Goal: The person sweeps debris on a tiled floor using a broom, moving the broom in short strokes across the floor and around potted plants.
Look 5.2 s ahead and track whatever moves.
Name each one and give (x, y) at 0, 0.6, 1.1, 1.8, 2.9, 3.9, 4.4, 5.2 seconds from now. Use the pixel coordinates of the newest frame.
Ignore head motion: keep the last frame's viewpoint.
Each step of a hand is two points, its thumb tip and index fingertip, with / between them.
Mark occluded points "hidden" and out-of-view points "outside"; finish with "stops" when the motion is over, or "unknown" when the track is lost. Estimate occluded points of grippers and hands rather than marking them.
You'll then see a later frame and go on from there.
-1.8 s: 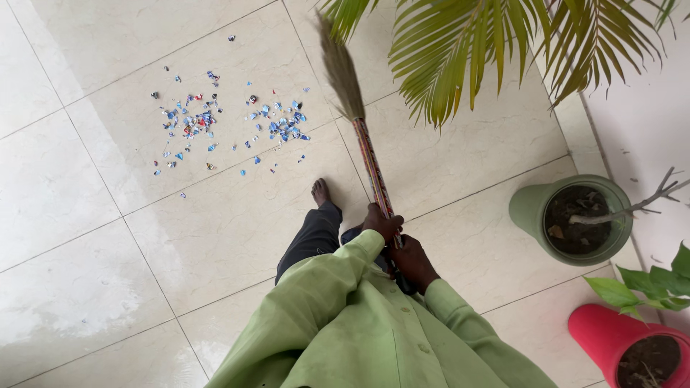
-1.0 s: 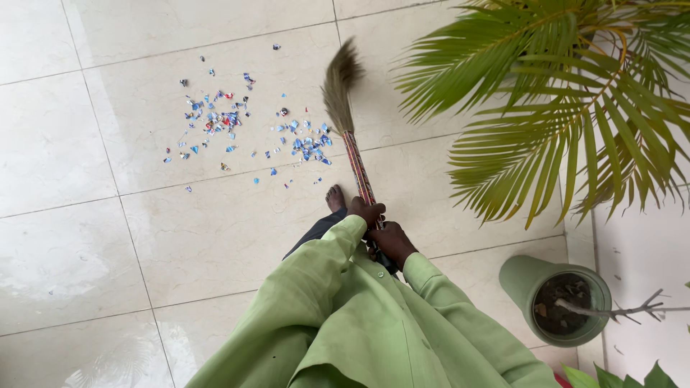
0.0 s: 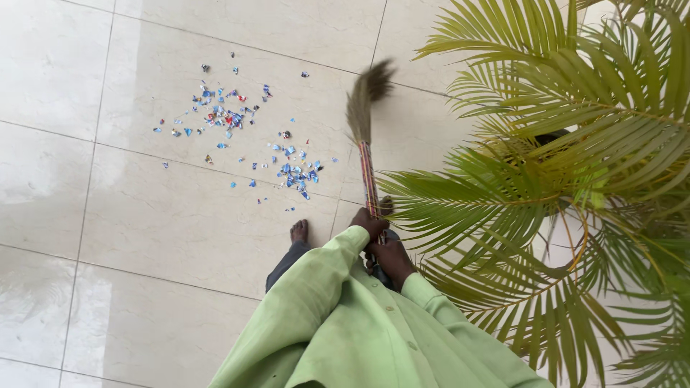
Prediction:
grass broom with red patterned handle: (367, 162) (318, 155) (280, 237) (358, 249) (353, 142) (382, 140) (354, 146) (312, 368)
pile of colorful wrapper scraps: (253, 135) (253, 135) (253, 135) (253, 135) (266, 101) (273, 92) (267, 91) (239, 147)
left hand: (387, 223)/(379, 221) (382, 202)/(366, 203) (357, 244)/(351, 248) (426, 226)/(425, 234) (429, 158)/(413, 168) (451, 141)/(435, 156) (429, 155)/(415, 164) (349, 307)/(354, 308)
right hand: (365, 246)/(366, 246) (380, 241)/(386, 238) (374, 287)/(374, 272) (451, 254)/(451, 248) (446, 198)/(451, 197) (463, 178)/(467, 180) (443, 195)/(449, 195) (381, 330)/(376, 313)

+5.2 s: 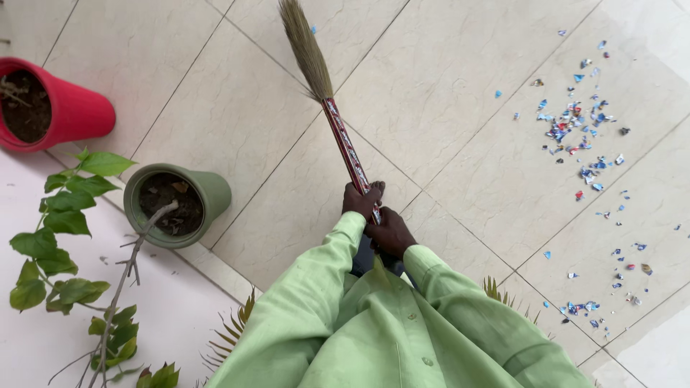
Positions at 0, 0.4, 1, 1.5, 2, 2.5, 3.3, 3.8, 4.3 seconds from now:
grass broom with red patterned handle: (337, 122) (326, 115) (470, 166) (551, 275) (549, 232) (548, 219) (646, 166) (586, 148) (663, 273)
pile of colorful wrapper scraps: (582, 156) (582, 156) (582, 156) (647, 234) (675, 236) (675, 236) (675, 236) (675, 236) outside
left hand: (378, 189)/(366, 188) (364, 161)/(352, 166) (456, 235)/(440, 223) (489, 314)/(480, 290) (501, 283)/(487, 267) (505, 278)/(487, 257) (572, 230)/(554, 210) (540, 218)/(518, 200) (589, 305)/(571, 283)
right hand: (363, 226)/(373, 223) (349, 189)/(353, 190) (433, 244)/(429, 249) (477, 315)/(467, 310) (484, 308)/(478, 306) (505, 286)/(497, 289) (561, 230)/(552, 231) (569, 230)/(560, 229) (600, 294)/(589, 293)

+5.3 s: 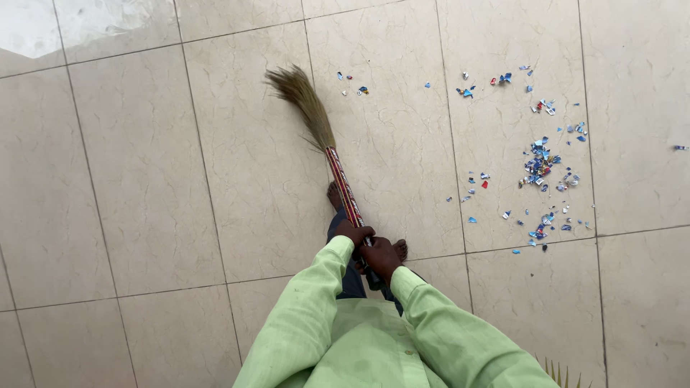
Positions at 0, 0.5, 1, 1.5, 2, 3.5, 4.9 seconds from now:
grass broom with red patterned handle: (336, 170) (432, 161) (334, 68) (396, 80) (512, 89) outside outside
pile of colorful wrapper scraps: (537, 167) (528, 139) (543, 143) (543, 143) (571, 128) outside hidden
left hand: (373, 232)/(359, 232) (405, 242)/(398, 227) (362, 155)/(348, 152) (410, 157)/(397, 160) (465, 158)/(454, 149) outside outside
right hand: (360, 249)/(359, 250) (382, 238)/(376, 244) (341, 167)/(339, 167) (397, 160)/(395, 161) (445, 148)/(439, 150) outside outside

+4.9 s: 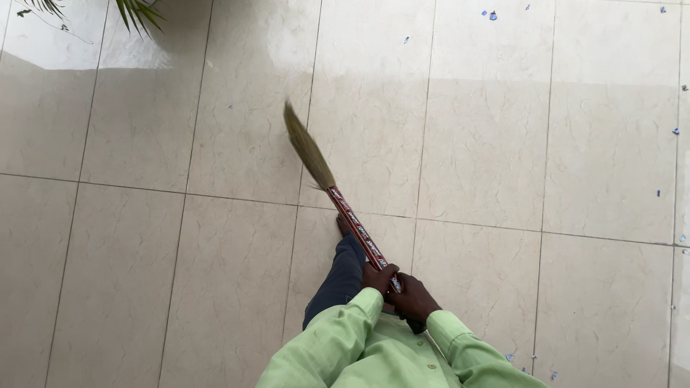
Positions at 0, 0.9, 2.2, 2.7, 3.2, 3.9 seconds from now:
grass broom with red patterned handle: (343, 205) (437, 140) (455, 28) (322, 40) outside outside
left hand: (395, 266)/(380, 266) (430, 209)/(415, 202) (464, 101)/(445, 104) (383, 72)/(380, 89) (441, 34)/(421, 46) outside/(387, 14)
right hand: (385, 294)/(391, 289) (401, 209)/(404, 211) (446, 100)/(447, 104) (383, 54)/(389, 60) (419, 29)/(418, 36) outside

